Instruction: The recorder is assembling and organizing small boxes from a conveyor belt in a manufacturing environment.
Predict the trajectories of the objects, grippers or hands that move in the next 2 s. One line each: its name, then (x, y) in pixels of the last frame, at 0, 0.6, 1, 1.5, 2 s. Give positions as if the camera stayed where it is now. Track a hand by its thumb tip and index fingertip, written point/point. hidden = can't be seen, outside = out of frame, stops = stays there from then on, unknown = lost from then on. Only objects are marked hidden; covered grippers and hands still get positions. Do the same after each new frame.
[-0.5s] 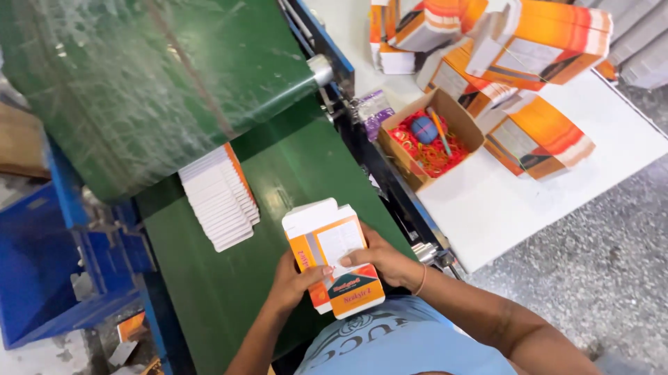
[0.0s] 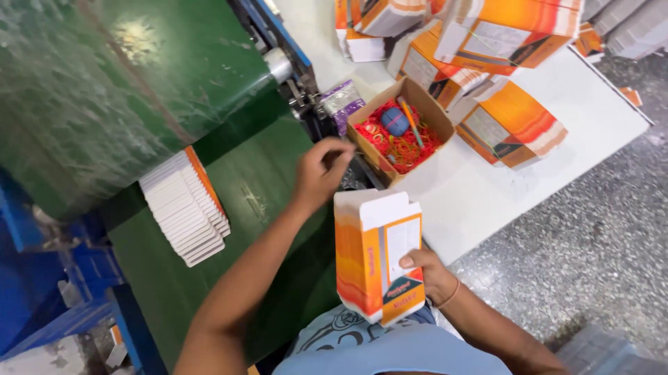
stack of flat orange and white cartons: (379, 256) (410, 246) (397, 234) (337, 280) (293, 301)
left hand: (349, 154)/(350, 149) (407, 126)/(407, 127) (359, 218)/(356, 212) (258, 253)/(277, 245) (265, 316)/(276, 267)
right hand: (403, 262)/(372, 237) (439, 256)/(408, 238) (424, 245)/(396, 219) (359, 280)/(318, 254) (316, 313)/(288, 250)

